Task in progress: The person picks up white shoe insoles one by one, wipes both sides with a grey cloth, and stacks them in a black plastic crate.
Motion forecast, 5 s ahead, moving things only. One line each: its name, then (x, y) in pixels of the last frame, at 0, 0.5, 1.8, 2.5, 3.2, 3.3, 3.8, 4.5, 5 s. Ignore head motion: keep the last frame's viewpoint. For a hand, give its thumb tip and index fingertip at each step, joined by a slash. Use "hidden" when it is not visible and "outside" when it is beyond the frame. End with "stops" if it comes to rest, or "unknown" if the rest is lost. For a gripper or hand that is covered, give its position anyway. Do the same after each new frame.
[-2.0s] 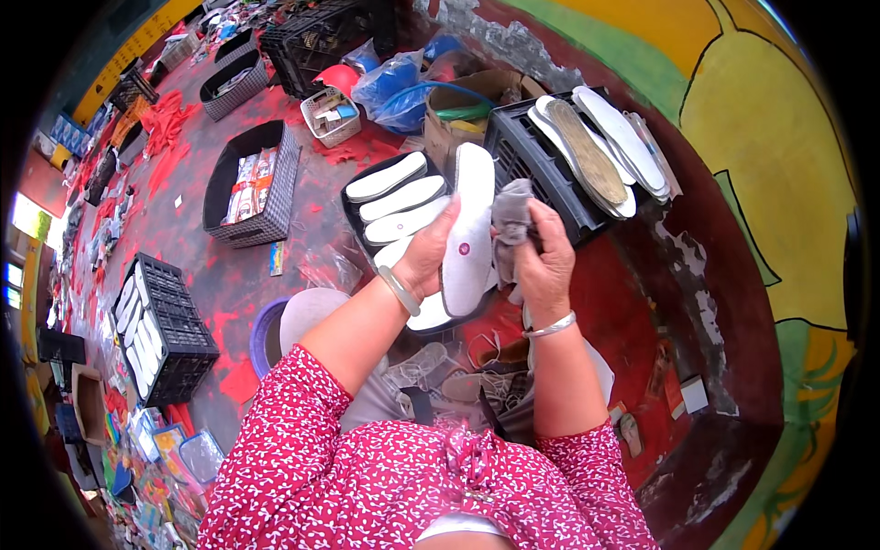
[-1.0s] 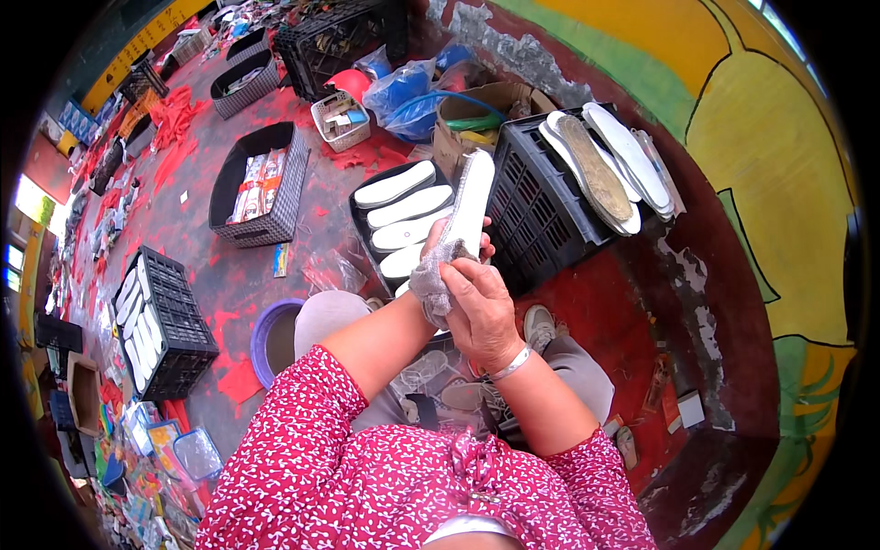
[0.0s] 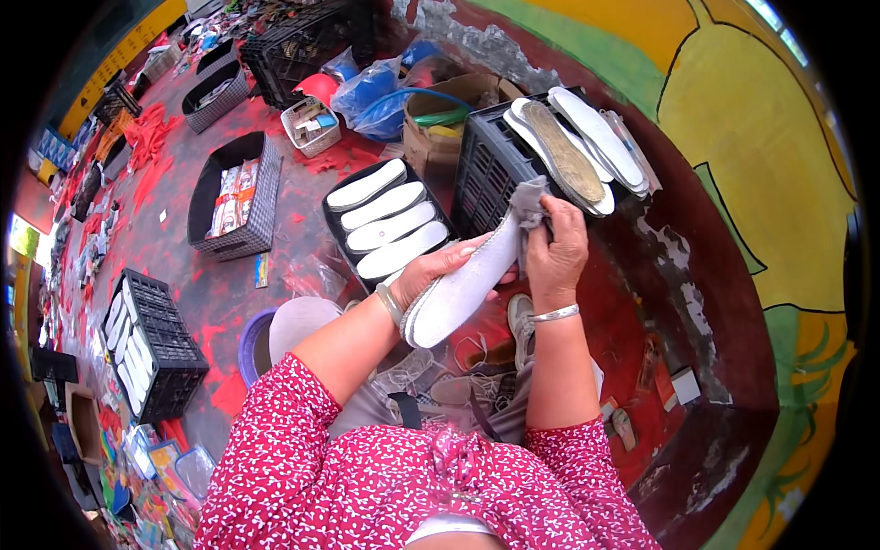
grey cloth: (529, 201) (412, 290) (512, 268) (532, 271) (558, 287) (550, 280) (528, 276) (514, 272) (543, 283)
white insole: (465, 285) (431, 210) (444, 242) (479, 269) (494, 281) (489, 284) (477, 278) (472, 277) (490, 306)
white insole with olive-brown underside: (410, 319) hidden (445, 165) (468, 211) (465, 244) (467, 245) (480, 234) (478, 215) (459, 274)
left hand: (468, 247)/(508, 238) (414, 194)/(446, 183) (445, 224)/(460, 197) (451, 231)/(469, 217) (457, 238)/(474, 227) (462, 243)/(479, 234) (469, 258)/(485, 246) (460, 243)/(477, 234) (463, 252)/(479, 242)
right hand: (540, 222)/(541, 199) (430, 297)/(419, 277) (521, 223)/(506, 236) (543, 224)/(535, 233) (562, 232)/(551, 239) (551, 228)/(543, 239) (531, 229)/(527, 237) (525, 231)/(522, 239) (540, 236)/(538, 246)

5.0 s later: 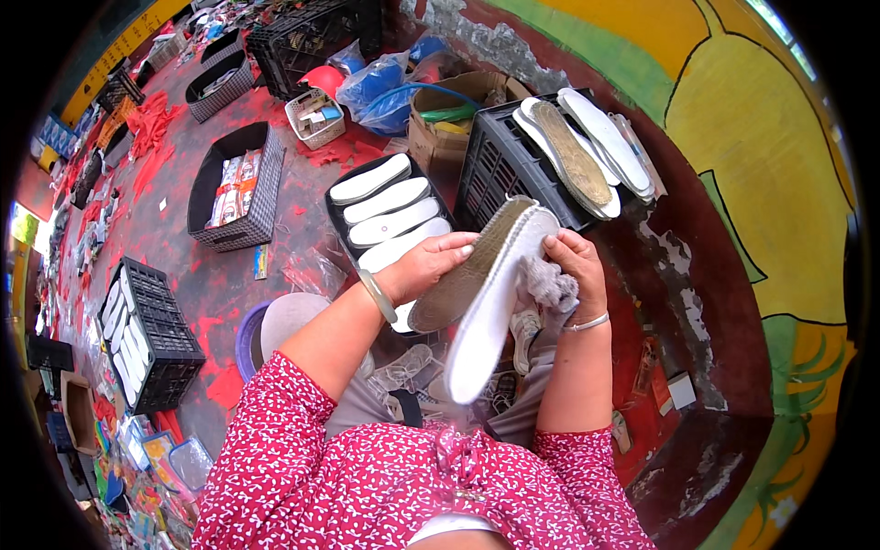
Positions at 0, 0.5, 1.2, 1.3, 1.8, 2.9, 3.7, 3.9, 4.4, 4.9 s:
grey cloth: (549, 285) (533, 278) (527, 286) (518, 315) (527, 294) (485, 306) (500, 316) (499, 302) (503, 297) (503, 294)
white insole: (495, 305) (478, 281) (461, 285) (459, 286) (448, 199) (426, 213) (425, 224) (432, 217) (471, 251) (473, 239)
white insole with olive-brown underside: (465, 272) (496, 230) hidden hidden hidden hidden hidden hidden (447, 222) (472, 233)
left hand: (469, 251)/(485, 240) (481, 265)/(497, 248) (468, 277)/(486, 250) (460, 284)/(482, 263) (401, 202)/(414, 149) (385, 172)/(383, 154) (337, 151)/(374, 163) (342, 151)/(378, 159) (438, 243)/(440, 236) (437, 239)/(444, 213)
right hand: (548, 237)/(545, 247) (538, 232)/(532, 237) (526, 245)/(518, 230) (511, 274)/(502, 264) (527, 237)/(508, 239) (485, 256)/(475, 246) (493, 259)/(474, 253) (502, 245)/(488, 242) (511, 253)/(510, 246) (514, 253)/(511, 247)

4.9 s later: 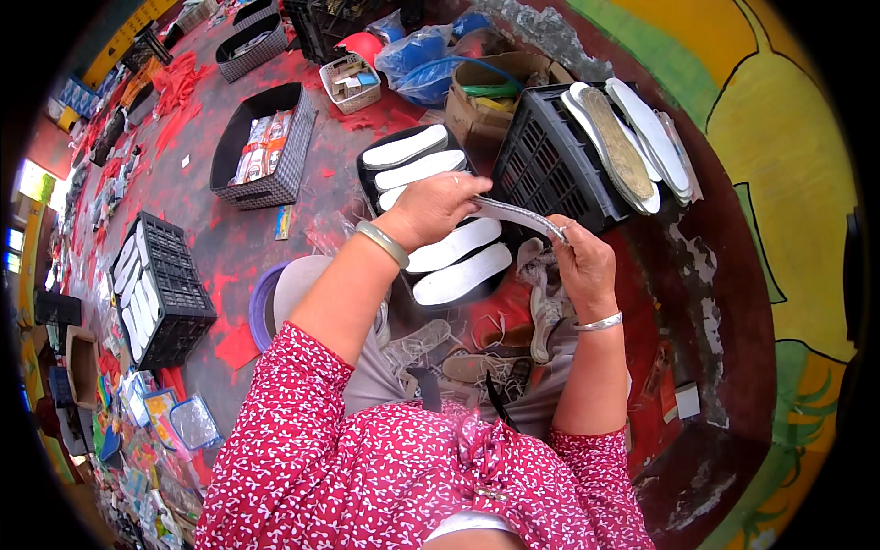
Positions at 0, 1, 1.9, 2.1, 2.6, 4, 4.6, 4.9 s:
white insole: (514, 216) (412, 111) (427, 137) (426, 141) (428, 136) (453, 150) stops
left hand: (476, 212)/(487, 185) (395, 120)/(405, 106) (408, 188)/(421, 183) (410, 192)/(424, 186) (411, 180)/(421, 177) (438, 223)/(432, 202) (587, 173)/(620, 149) (593, 170)/(621, 163)
right hand: (555, 235)/(553, 228) (556, 239)/(548, 223) (498, 275)/(496, 257) (495, 276)/(494, 259) (491, 279)/(489, 262) (469, 290)/(471, 284) (463, 289)/(469, 287) (475, 291)/(470, 292)

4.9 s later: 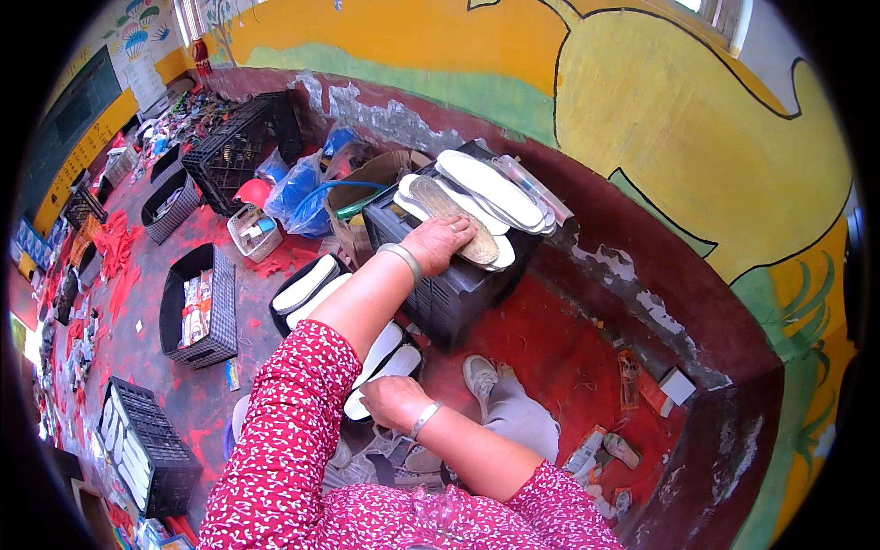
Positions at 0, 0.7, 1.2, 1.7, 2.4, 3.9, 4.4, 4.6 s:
grey cloth: hidden hidden (424, 388) (511, 268) (504, 303) (422, 351) (415, 348) (419, 340)
white insole with tan underside: (457, 220) (350, 208) (326, 254) (338, 268) (333, 278) (371, 316) (377, 318) (380, 317)
white insole with grey underside: (478, 209) (478, 209) (478, 209) (448, 199) (436, 200) (371, 309) (375, 312) (378, 311)
left hand: (446, 249)/(471, 228) (320, 212)/(325, 193) (307, 260)/(311, 239) (320, 257)/(324, 238) (311, 260)/(322, 244) (371, 290)/(372, 287) (378, 296)/(378, 289) (382, 310)/(394, 305)
right hand: (373, 399)/(374, 399) (370, 395)/(378, 394) (404, 341)/(410, 344) (500, 231)/(502, 227) (491, 243)/(490, 255) (418, 293)/(409, 288) (411, 292)/(403, 286) (418, 289)/(409, 282)

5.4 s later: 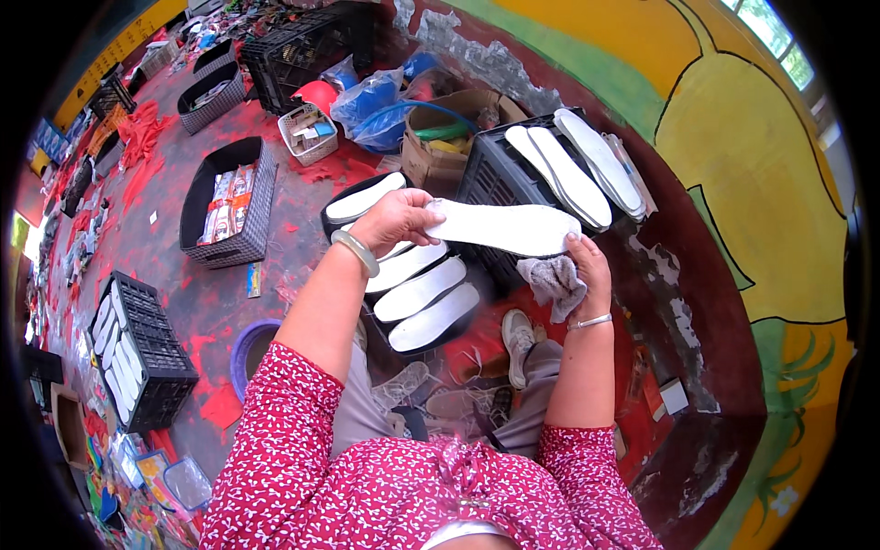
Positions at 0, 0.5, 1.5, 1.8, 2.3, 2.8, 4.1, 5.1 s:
grey cloth: (553, 283) (511, 310) (476, 309) (548, 256) (507, 224) (570, 247) (535, 215) (488, 213)
white insole with tan underside: (502, 227) (455, 205) (454, 194) (457, 212) (482, 292) (500, 256) (428, 244) (474, 195)
white insole with grey underside: (502, 230) (455, 208) (454, 197) (457, 215) (482, 292) (500, 256) (428, 244) (474, 195)
left hand: (441, 216)/(444, 212) (425, 178)/(415, 140) (458, 201)/(456, 165) (459, 219)/(462, 180) (488, 287)/(515, 231) (492, 281)/(523, 238) (428, 241)/(442, 222) (472, 203)/(466, 206)
right hand: (572, 235)/(561, 230) (508, 254)/(496, 248) (477, 262)/(467, 262) (578, 231)/(553, 222) (504, 242)/(511, 213) (586, 225)/(562, 203) (577, 200)/(553, 183) (472, 226)/(467, 210)

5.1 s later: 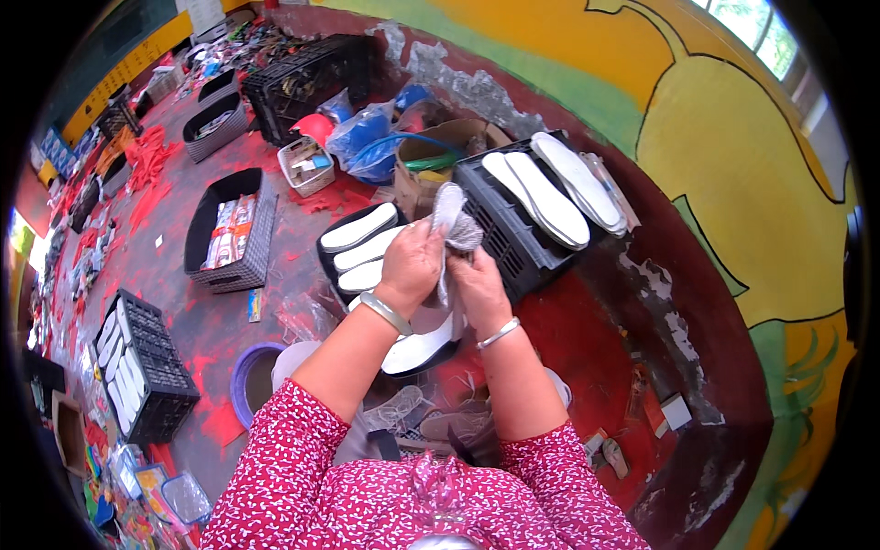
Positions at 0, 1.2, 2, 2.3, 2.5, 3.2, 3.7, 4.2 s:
grey cloth: (462, 236) (496, 269) (545, 260) (506, 255) (486, 246) (442, 275) (457, 273) (465, 266)
white insole with tan underside: (447, 220) (438, 244) (431, 247) (455, 258) (449, 290) (386, 223) (356, 201) (370, 200)
white insole with grey underside: (447, 220) (438, 244) (431, 247) (455, 258) (449, 290) (389, 223) (356, 201) (370, 200)
left hand: (444, 228)/(440, 231) (385, 180)/(361, 166) (432, 234)/(441, 237) (454, 248)/(466, 243) (463, 257)/(477, 255) (377, 197)/(387, 192) (324, 179)/(344, 167) (341, 180)/(358, 170)
right hand: (447, 250)/(443, 235) (489, 265)/(485, 251) (563, 246)/(549, 230) (519, 239)/(501, 227) (492, 241)/(490, 226) (439, 268)/(433, 263) (468, 252)/(459, 247) (493, 237)/(472, 234)

